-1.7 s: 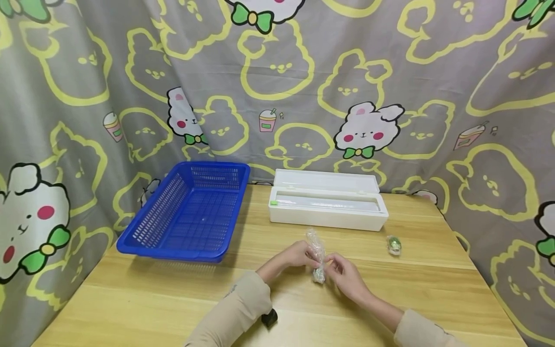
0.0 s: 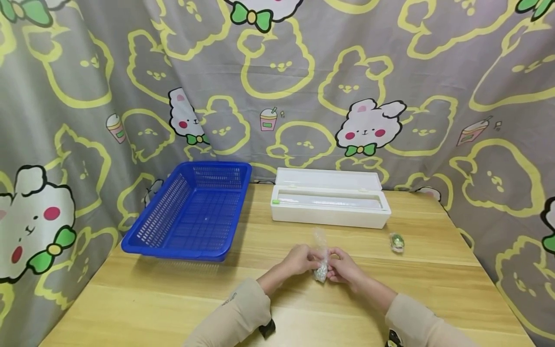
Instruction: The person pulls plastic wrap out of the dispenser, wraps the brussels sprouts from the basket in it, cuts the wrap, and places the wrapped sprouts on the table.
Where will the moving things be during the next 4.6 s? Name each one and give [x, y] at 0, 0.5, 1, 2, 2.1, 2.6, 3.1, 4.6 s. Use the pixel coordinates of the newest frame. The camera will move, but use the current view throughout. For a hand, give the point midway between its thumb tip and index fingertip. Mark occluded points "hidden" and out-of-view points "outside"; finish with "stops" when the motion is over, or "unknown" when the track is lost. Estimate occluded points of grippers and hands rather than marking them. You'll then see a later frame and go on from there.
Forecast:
left hand: [322, 266] [321, 262] [317, 263] [320, 277] [321, 278] [321, 278] [326, 266] [329, 277]
right hand: [327, 261] [328, 266] [325, 266] [323, 276] [323, 276] [324, 277] [329, 265] [325, 274]

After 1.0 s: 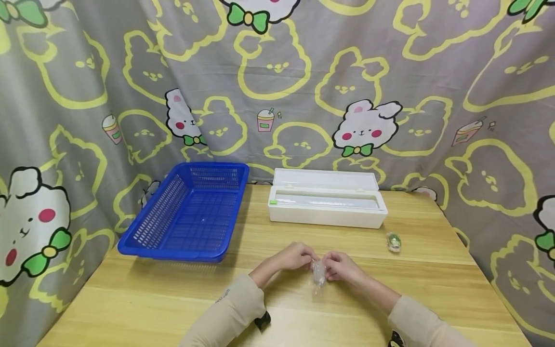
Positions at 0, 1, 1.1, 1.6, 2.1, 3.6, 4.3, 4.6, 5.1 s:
left hand: [315, 263] [317, 277] [318, 278] [319, 279] [323, 266] [326, 277] stops

